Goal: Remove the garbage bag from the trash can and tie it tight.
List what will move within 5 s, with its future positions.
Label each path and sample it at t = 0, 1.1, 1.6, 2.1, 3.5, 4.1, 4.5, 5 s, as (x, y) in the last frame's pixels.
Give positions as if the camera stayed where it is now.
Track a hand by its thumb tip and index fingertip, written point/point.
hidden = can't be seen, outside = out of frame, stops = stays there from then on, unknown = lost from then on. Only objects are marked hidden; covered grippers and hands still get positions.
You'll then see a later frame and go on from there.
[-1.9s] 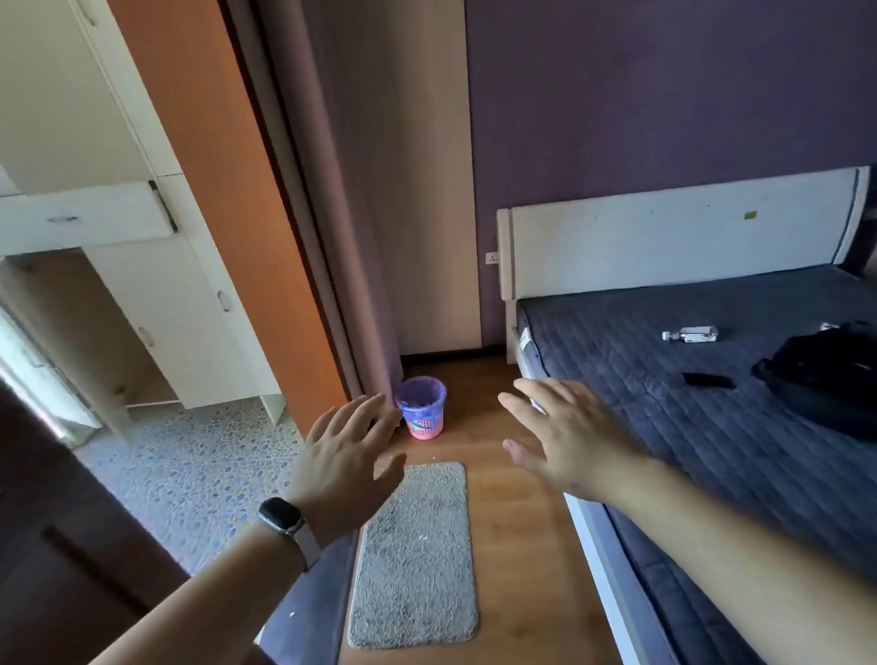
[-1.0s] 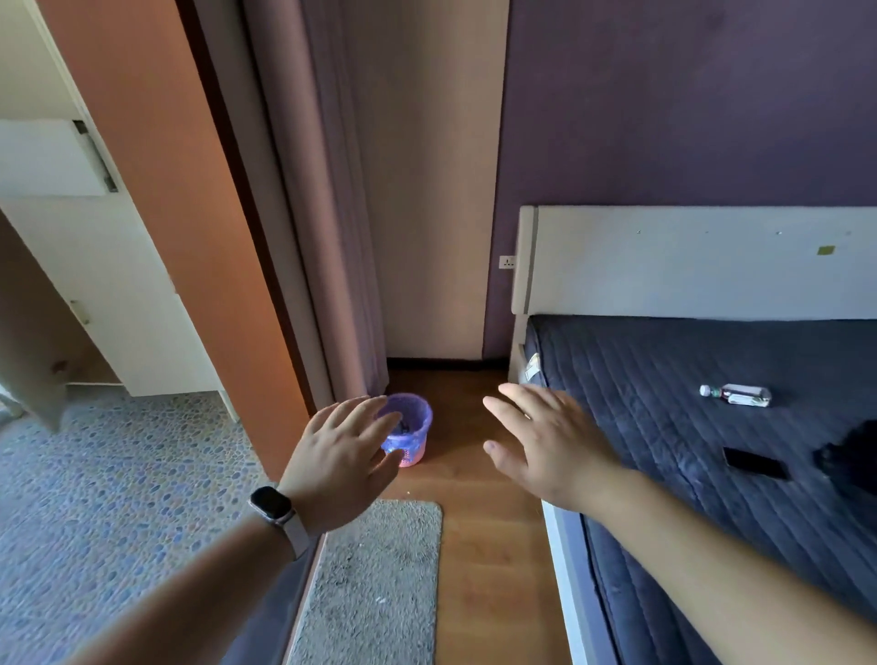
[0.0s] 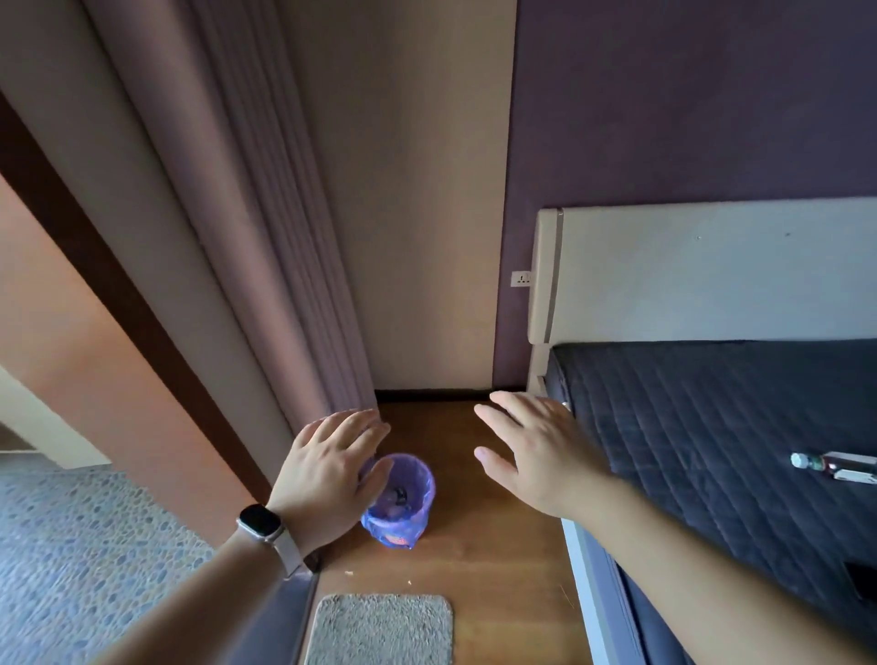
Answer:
left hand: (386, 463)/(382, 434) (398, 275)/(391, 274) (355, 289)/(340, 281) (385, 318)/(363, 320) (441, 507)/(430, 516) (426, 519)/(418, 518) (421, 514)/(423, 515) (416, 490)/(415, 490)
right hand: (482, 448)/(486, 414) (440, 263)/(436, 254) (378, 265)/(364, 263) (388, 292)/(370, 298) (447, 452)/(432, 447) (427, 460)/(420, 463) stops

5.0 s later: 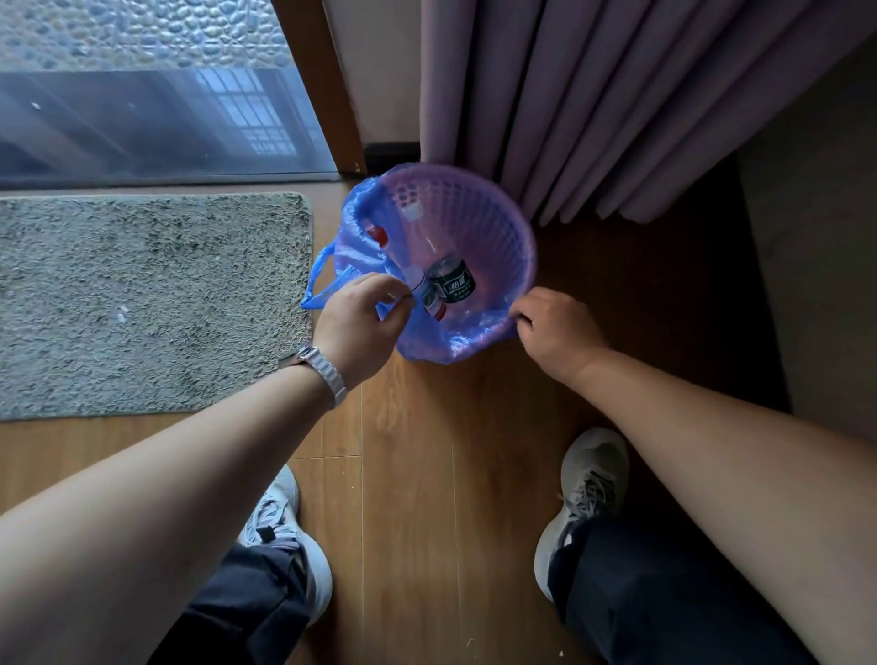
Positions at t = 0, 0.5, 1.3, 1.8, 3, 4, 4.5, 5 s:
blue plastic garbage bag: (432, 263) (415, 251) (440, 284) (455, 273) (454, 277) (464, 271) (460, 298) (458, 281)
left hand: (408, 300)/(406, 297) (359, 301)/(342, 260) (421, 342)/(424, 332) (385, 290)/(380, 266) (375, 295)/(374, 292) (429, 187)/(421, 200) (404, 250)/(402, 257) (442, 128)/(444, 143)
right hand: (522, 319)/(516, 316) (512, 284)/(509, 281) (487, 331)/(483, 330) (535, 304)/(534, 295) (542, 321)/(540, 324) (518, 221)/(526, 208) (523, 274)/(531, 278) (498, 108)/(483, 126)

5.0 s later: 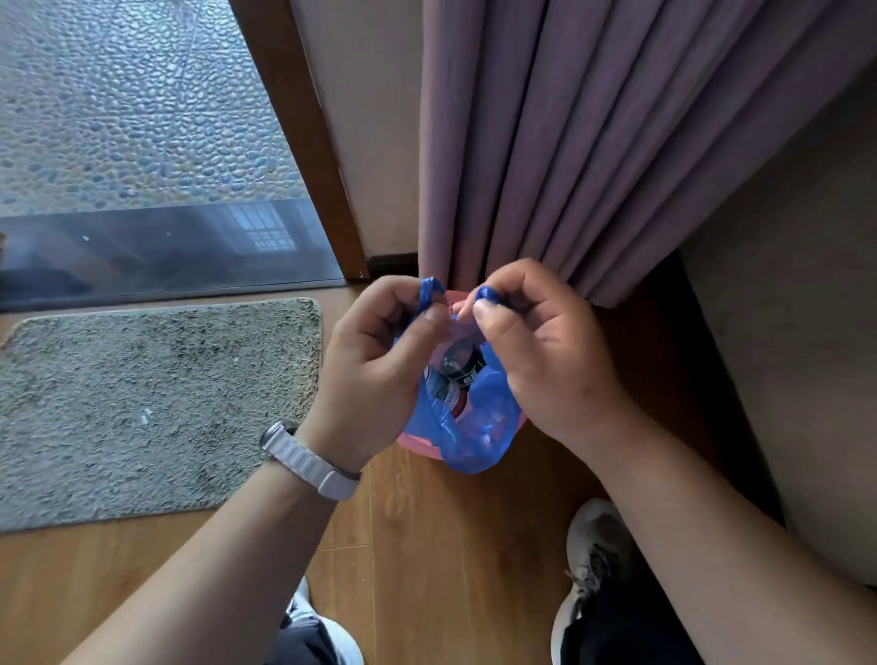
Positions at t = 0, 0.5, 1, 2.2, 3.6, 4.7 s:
blue plastic garbage bag: (459, 395) (518, 514) (481, 502) (474, 440) (492, 459) (473, 445)
left hand: (444, 307)/(445, 311) (480, 319)/(521, 284) (468, 334)/(460, 311) (394, 282)/(393, 288) (487, 376)/(471, 350) (471, 340)/(456, 330)
right hand: (478, 299)/(469, 306) (553, 285)/(523, 263) (481, 340)/(449, 310) (523, 281)/(515, 318) (477, 327)/(489, 332) (468, 372)/(465, 339)

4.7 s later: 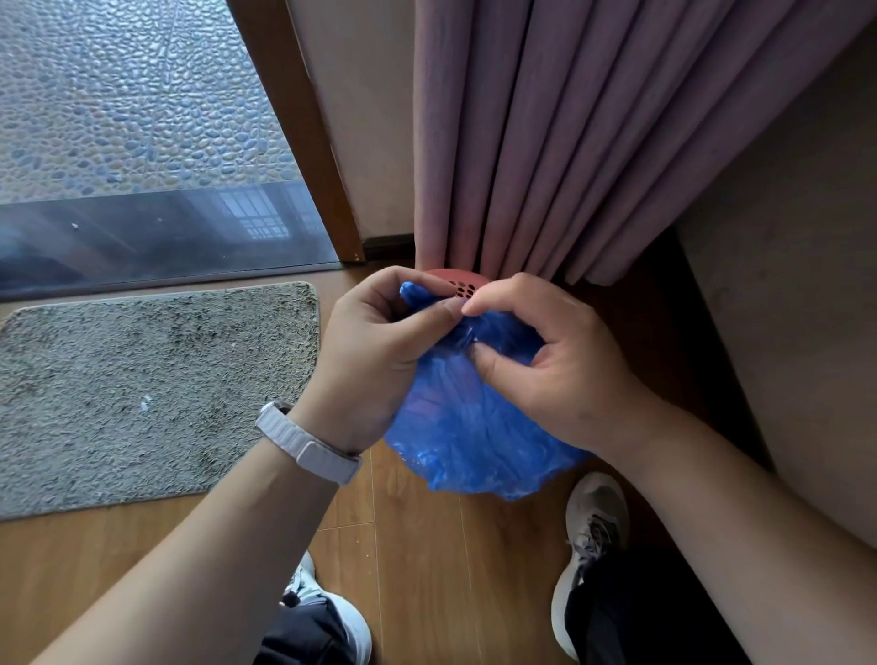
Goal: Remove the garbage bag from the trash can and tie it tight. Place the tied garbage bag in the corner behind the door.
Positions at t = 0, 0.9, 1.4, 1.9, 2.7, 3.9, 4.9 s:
blue plastic garbage bag: (473, 411) (483, 416) (502, 374) (470, 400) (438, 385) (412, 348) hidden
left hand: (468, 308)/(453, 298) (458, 295)/(482, 307) (443, 291)/(448, 301) (394, 305)/(403, 316) (421, 297)/(392, 321) (404, 215)/(405, 228) unknown
right hand: (466, 340)/(463, 307) (486, 293)/(488, 300) (573, 240)/(585, 255) (542, 275)/(547, 296) (476, 323)/(474, 327) (408, 324)/(405, 311) unknown

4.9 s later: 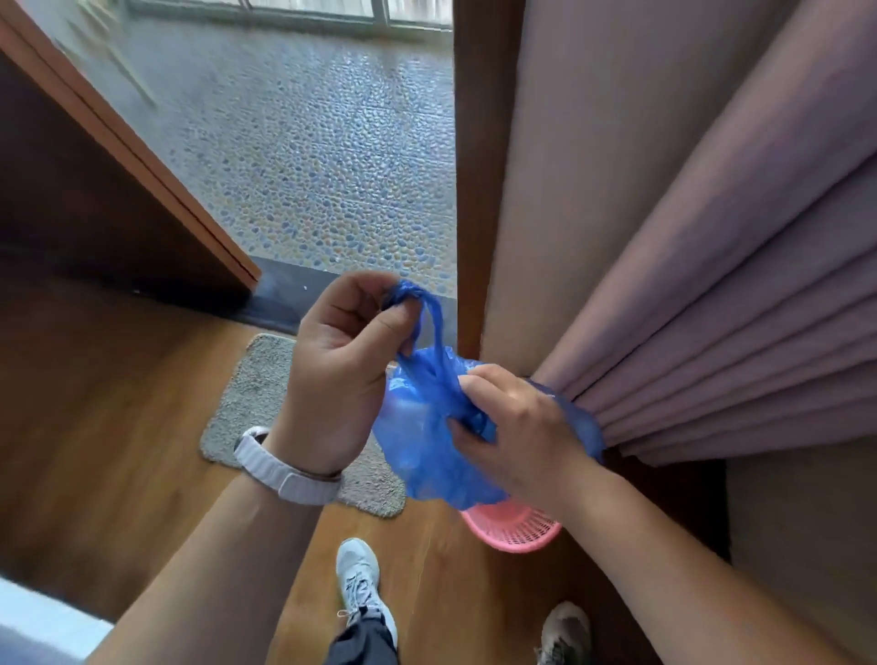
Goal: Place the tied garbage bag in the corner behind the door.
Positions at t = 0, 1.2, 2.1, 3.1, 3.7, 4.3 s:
blue plastic garbage bag: (452, 429) outside outside outside outside outside
right hand: (458, 415)/(460, 398) outside outside outside outside outside

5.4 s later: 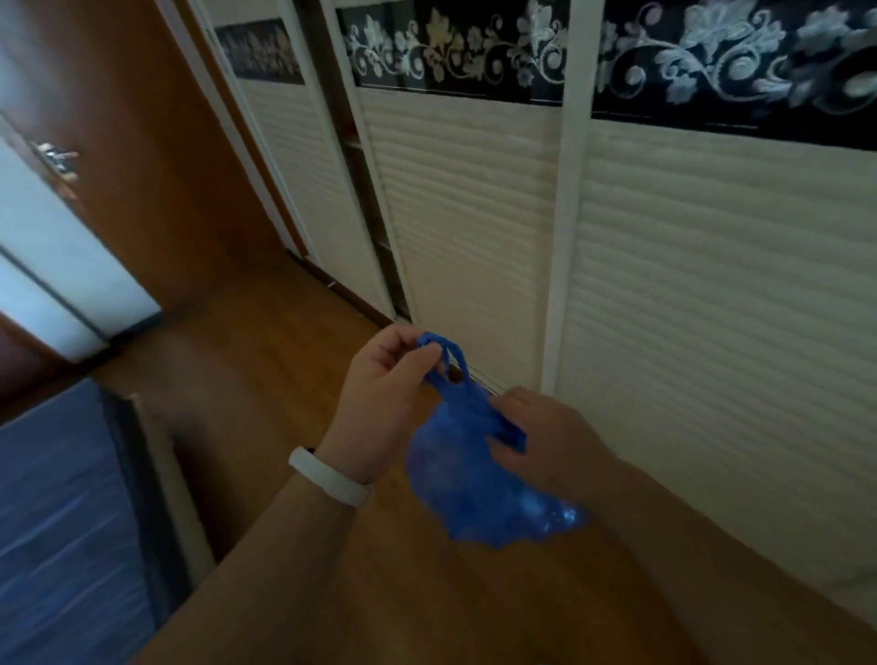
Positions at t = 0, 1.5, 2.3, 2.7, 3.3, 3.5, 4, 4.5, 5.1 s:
blue plastic garbage bag: (477, 470) (270, 205) (202, 183) (136, 186) (100, 192) (85, 187) (70, 189) (28, 185) (20, 198)
left hand: (437, 346)/(442, 355) (222, 161)/(225, 160) (150, 151)/(150, 145) (90, 156)/(91, 153) (51, 169)/(52, 164) (35, 168)/(36, 163) (22, 169)/(24, 166) outside outside
right hand: (491, 437)/(486, 417) (277, 203)/(271, 194) (204, 182)/(198, 177) (142, 184)/(139, 181) (104, 194)/(98, 190) (89, 192)/(82, 189) (72, 192)/(65, 190) (35, 186)/(30, 183) (31, 203)/(26, 202)

